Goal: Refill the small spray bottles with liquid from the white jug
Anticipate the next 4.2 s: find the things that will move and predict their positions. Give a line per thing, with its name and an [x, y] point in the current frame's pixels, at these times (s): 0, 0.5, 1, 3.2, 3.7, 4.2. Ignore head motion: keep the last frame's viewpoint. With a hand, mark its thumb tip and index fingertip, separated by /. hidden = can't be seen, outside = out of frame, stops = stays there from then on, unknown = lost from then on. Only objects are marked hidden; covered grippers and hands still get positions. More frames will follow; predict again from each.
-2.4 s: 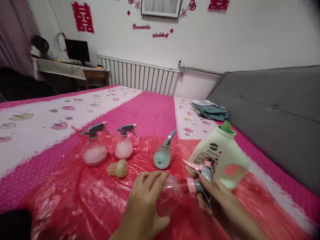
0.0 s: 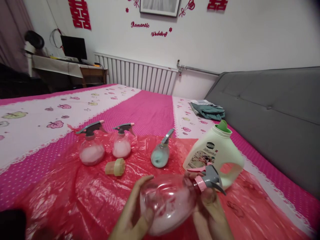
clear pink spray bottle with grey trigger: [171, 201] [168, 203] [157, 193] [143, 147] stops
left hand: [158, 208]/[151, 177] outside/[148, 182] [153, 222]/[145, 172] [81, 141]/[48, 127] [98, 148]/[80, 132] [101, 151]/[89, 137]
right hand: [201, 189]/[195, 170] [198, 190]/[190, 176] [175, 189]/[173, 173] [226, 164]/[227, 164] unknown

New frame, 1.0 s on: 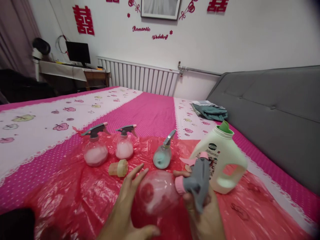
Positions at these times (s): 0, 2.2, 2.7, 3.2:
clear pink spray bottle with grey trigger: [160, 193] [146, 148] stops
left hand: [156, 222]/[147, 173] [87, 143]/[56, 129] [102, 149]/[84, 133] [105, 152]/[94, 138]
right hand: [177, 189]/[175, 174] [229, 165]/[230, 165] unknown

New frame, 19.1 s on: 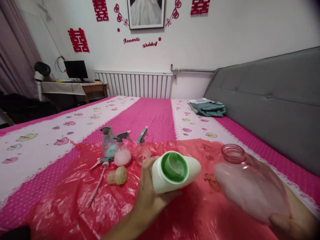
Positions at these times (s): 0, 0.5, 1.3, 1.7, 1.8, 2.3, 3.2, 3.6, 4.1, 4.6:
white jug with green spout: [175, 173] [174, 172] [172, 170] [173, 170] stops
large clear pink bottle: [250, 189] [239, 176] [235, 167] [236, 162] [237, 159] [235, 156] [230, 151] [233, 148] [238, 146] [237, 144]
left hand: [180, 188]/[159, 159] [178, 185]/[159, 158] [180, 184]/[160, 155] stops
right hand: [259, 211]/[245, 163] [243, 200]/[227, 151] [237, 180]/[227, 144] unknown

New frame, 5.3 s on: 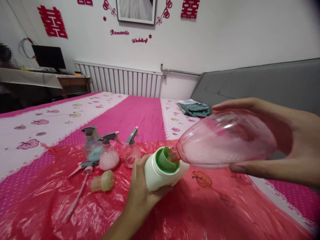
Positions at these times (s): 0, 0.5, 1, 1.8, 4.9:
large clear pink bottle: [225, 140] [222, 135] [217, 129] [212, 140] hidden
grey and pink spray head with tube: [86, 167] [86, 167] [86, 167] [86, 167] [82, 173]
left hand: [171, 183]/[151, 155] [171, 184]/[150, 156] [170, 183]/[149, 156] [170, 184]/[149, 156] [85, 176]/[87, 174]

